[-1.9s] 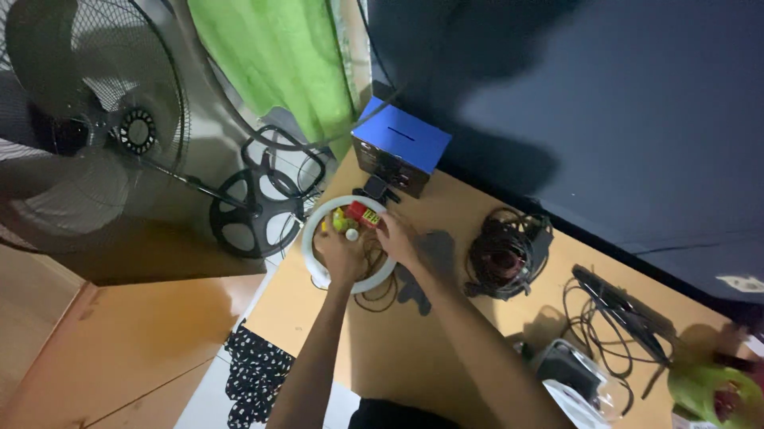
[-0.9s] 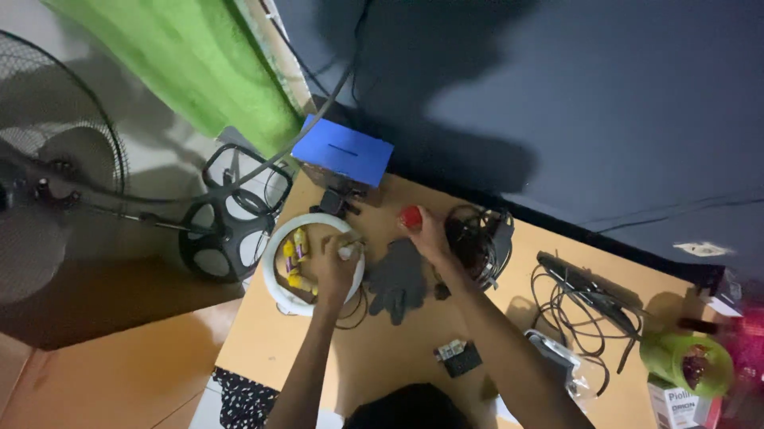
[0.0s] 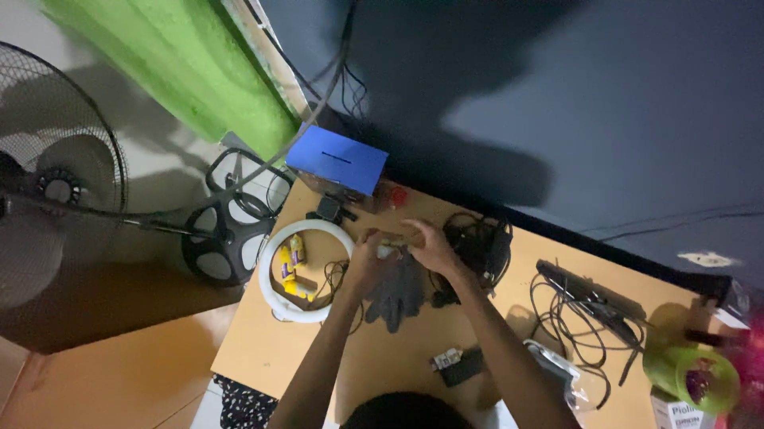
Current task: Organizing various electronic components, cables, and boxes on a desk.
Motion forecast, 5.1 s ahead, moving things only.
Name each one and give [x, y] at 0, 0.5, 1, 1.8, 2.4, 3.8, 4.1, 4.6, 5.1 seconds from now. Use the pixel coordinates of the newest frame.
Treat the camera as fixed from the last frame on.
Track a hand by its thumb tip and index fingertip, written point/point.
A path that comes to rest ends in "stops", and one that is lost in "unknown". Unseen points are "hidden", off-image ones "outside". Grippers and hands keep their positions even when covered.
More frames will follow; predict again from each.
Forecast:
small white-capped bottle: [384, 251] [405, 261] hidden hidden hidden [412, 206] stops
small lime-capped bottle: [395, 240] [415, 252] [449, 213] hidden hidden [426, 211] stops
small yellow-capped bottle: [297, 248] [297, 248] [297, 248] [297, 248] [297, 248] [352, 246] [434, 233] [444, 214] [439, 216]
small yellow-capped bottle: [286, 262] [286, 262] [286, 262] [286, 262] [286, 262] [336, 246] [396, 236] [430, 229] [434, 231]
left hand: [397, 254]/[389, 233] [414, 268]/[419, 246] [416, 231]/[421, 214] [415, 204]/[420, 195] [421, 217]/[425, 200] [342, 253]/[330, 240] [398, 242]/[390, 227] [441, 232]/[435, 232] [435, 237]/[432, 231]
right hand: [406, 246]/[402, 221] [419, 267]/[408, 239] [440, 222]/[449, 203] [446, 214]/[449, 225] [434, 217]/[437, 220] [348, 257]/[352, 248] [430, 241]/[439, 228] [450, 225]/[452, 204] [453, 226]/[446, 198]

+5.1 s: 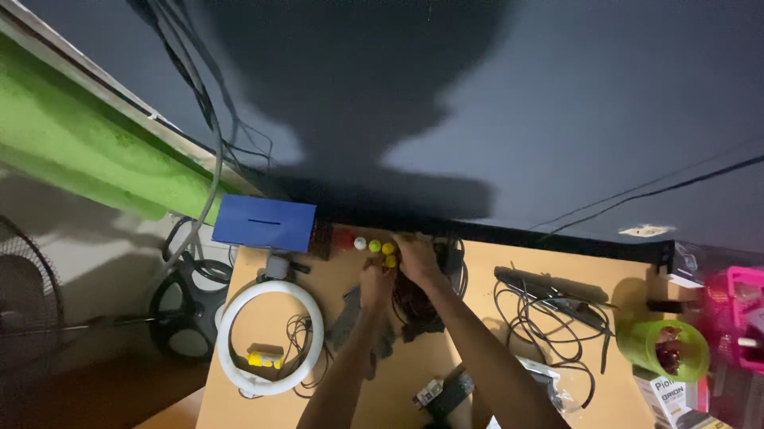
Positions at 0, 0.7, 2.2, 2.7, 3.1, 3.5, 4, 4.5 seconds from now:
small yellow-capped bottle: [263, 359] [263, 359] [266, 336] [365, 279] [379, 267] [378, 267] [372, 264] [372, 264]
left hand: [391, 268]/[387, 263] [392, 265]/[388, 265] [262, 346]/[250, 340] [358, 291]/[359, 283] [368, 279]/[367, 287] [369, 278]/[369, 277] [311, 321]/[301, 314] [269, 370]/[252, 392]
right hand: [405, 254]/[391, 229] [408, 253]/[395, 235] [279, 352]/[285, 327] [373, 287]/[370, 282] [376, 296]/[379, 297] [364, 309]/[379, 314] [341, 322]/[339, 316] [309, 363]/[325, 354]

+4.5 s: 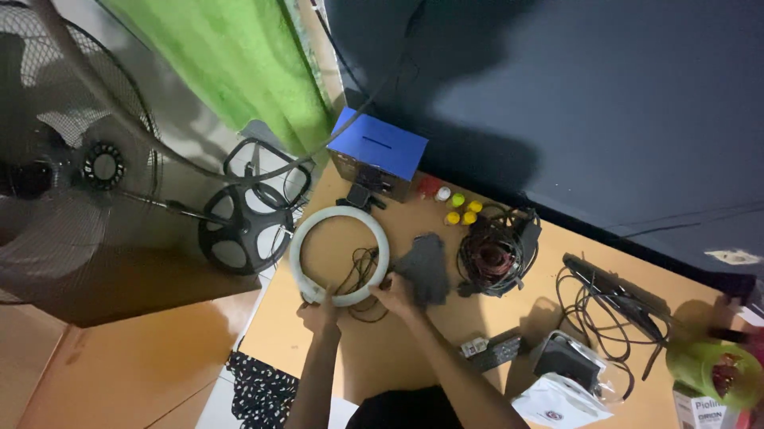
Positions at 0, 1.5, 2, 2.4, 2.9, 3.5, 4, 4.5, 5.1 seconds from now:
black phone clamp: [359, 195] [359, 195] [359, 195] [359, 195] [359, 195] [354, 199] [373, 215] [378, 217] [417, 209]
left hand: [331, 285]/[308, 302] [331, 291]/[323, 290] [330, 293]/[315, 297] [341, 291]/[349, 289] [354, 281]/[358, 280] [366, 297]/[362, 296] [347, 298]/[348, 300] [351, 296]/[347, 304] [355, 294]/[344, 299]
right hand: [369, 289]/[382, 287] [377, 298]/[352, 273] [359, 276]/[354, 275] [358, 286]/[352, 278] [363, 189]/[377, 210] [364, 200]/[378, 200] [384, 217]/[392, 217] [374, 225]/[393, 212] [428, 216]/[437, 205]

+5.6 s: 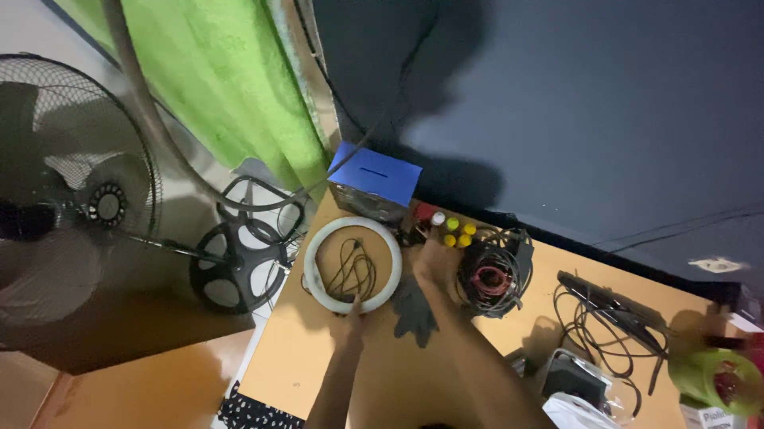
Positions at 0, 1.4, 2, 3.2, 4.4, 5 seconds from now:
grey work glove: [414, 309] [388, 264] [352, 267] [353, 256] stops
small labelled bottle with white cap: hidden hidden hidden [479, 354] [428, 282] [414, 246]
left hand: [359, 298]/[345, 300] [369, 286]/[383, 283] [349, 280]/[314, 276] [472, 346]/[464, 333] [432, 292]/[427, 275] [415, 257]/[412, 239]
right hand: [428, 248]/[437, 236] [402, 253]/[410, 240] [375, 260]/[385, 253] [507, 305]/[503, 300] [432, 288]/[438, 273] [418, 250]/[418, 242]

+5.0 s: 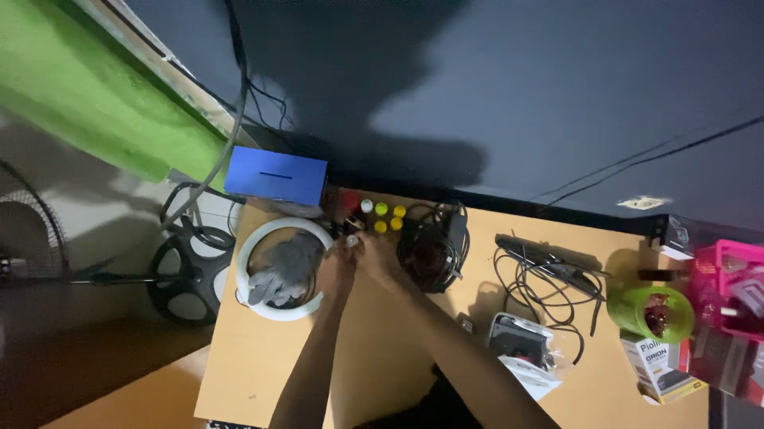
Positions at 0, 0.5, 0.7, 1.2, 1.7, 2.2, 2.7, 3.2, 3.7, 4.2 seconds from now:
black remote control: [464, 324] [464, 324] [464, 324] [464, 324] [447, 346] [417, 337] [366, 266] [368, 260] [375, 258] [391, 255]
left hand: [352, 253]/[345, 235] [353, 249]/[345, 235] [358, 245]/[347, 236] [369, 265]/[357, 254] [440, 335]/[431, 331] [408, 349]/[410, 334] [350, 282]/[342, 264] [367, 285]/[353, 271] [386, 279]/[357, 270] [458, 307]/[447, 305]
right hand: [353, 245]/[354, 236] [357, 243]/[357, 231] [362, 245]/[364, 230] [413, 259]/[416, 253] [453, 307]/[457, 296] [427, 323]/[439, 312] [381, 268]/[384, 241] [378, 252]/[379, 228] [383, 256]/[382, 241] [451, 260]/[444, 252]

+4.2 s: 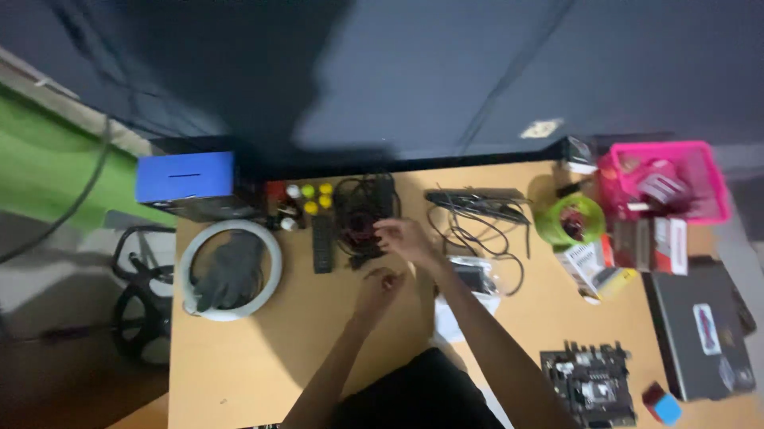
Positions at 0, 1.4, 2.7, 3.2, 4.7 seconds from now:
white plastic package with black device: [468, 296] [419, 270] [465, 276] [465, 275] [417, 286]
left hand: [400, 275]/[392, 277] [388, 252]/[389, 247] [434, 265]/[423, 257] [457, 288]/[459, 259] [403, 291]/[398, 289]
right hand: [381, 232]/[375, 227] [435, 274]/[432, 265] [491, 285]/[519, 257] [460, 281]/[470, 255] [438, 283]/[439, 284]

